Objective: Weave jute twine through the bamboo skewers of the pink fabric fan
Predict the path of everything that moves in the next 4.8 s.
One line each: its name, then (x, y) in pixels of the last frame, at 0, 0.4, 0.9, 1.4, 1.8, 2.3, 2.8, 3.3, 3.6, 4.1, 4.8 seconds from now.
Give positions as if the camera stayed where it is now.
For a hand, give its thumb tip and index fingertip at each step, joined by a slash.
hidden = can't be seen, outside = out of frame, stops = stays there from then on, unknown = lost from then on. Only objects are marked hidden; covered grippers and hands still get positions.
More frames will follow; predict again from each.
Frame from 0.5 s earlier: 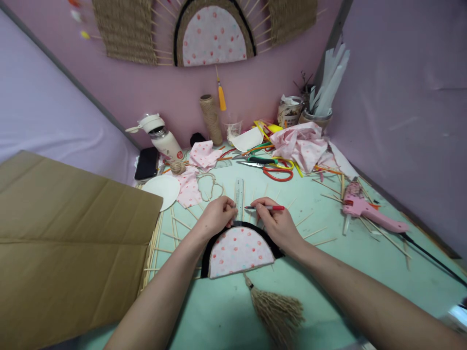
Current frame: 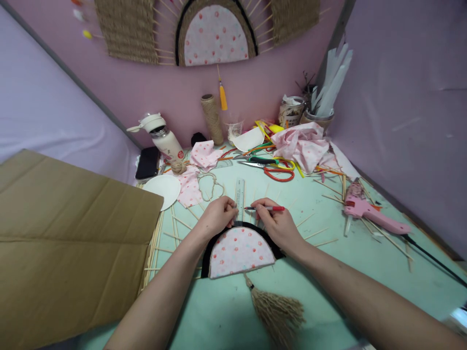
red marker pen: (265, 208) (265, 209) (265, 208) (266, 208) (265, 208) (276, 201) (291, 205) (282, 217) (282, 217) (279, 216) (277, 214)
clear plastic ruler: (240, 200) (240, 200) (240, 200) (240, 200) (240, 200) (240, 197) (250, 198) stops
left hand: (237, 210)/(237, 208) (238, 209)/(237, 208) (238, 210)/(237, 209) (238, 209)/(237, 209) (238, 210)/(236, 209) (239, 205)/(237, 202) (246, 208)/(248, 206) (245, 209)/(246, 208) stops
right hand: (258, 205)/(252, 209) (258, 204)/(252, 209) (259, 204)/(253, 209) (259, 204)/(253, 209) (259, 203)/(253, 208) (269, 197)/(262, 202) (280, 200)/(273, 207) (272, 213)/(266, 217) (273, 213)/(266, 218) (270, 213)/(264, 215) (270, 211)/(263, 213)

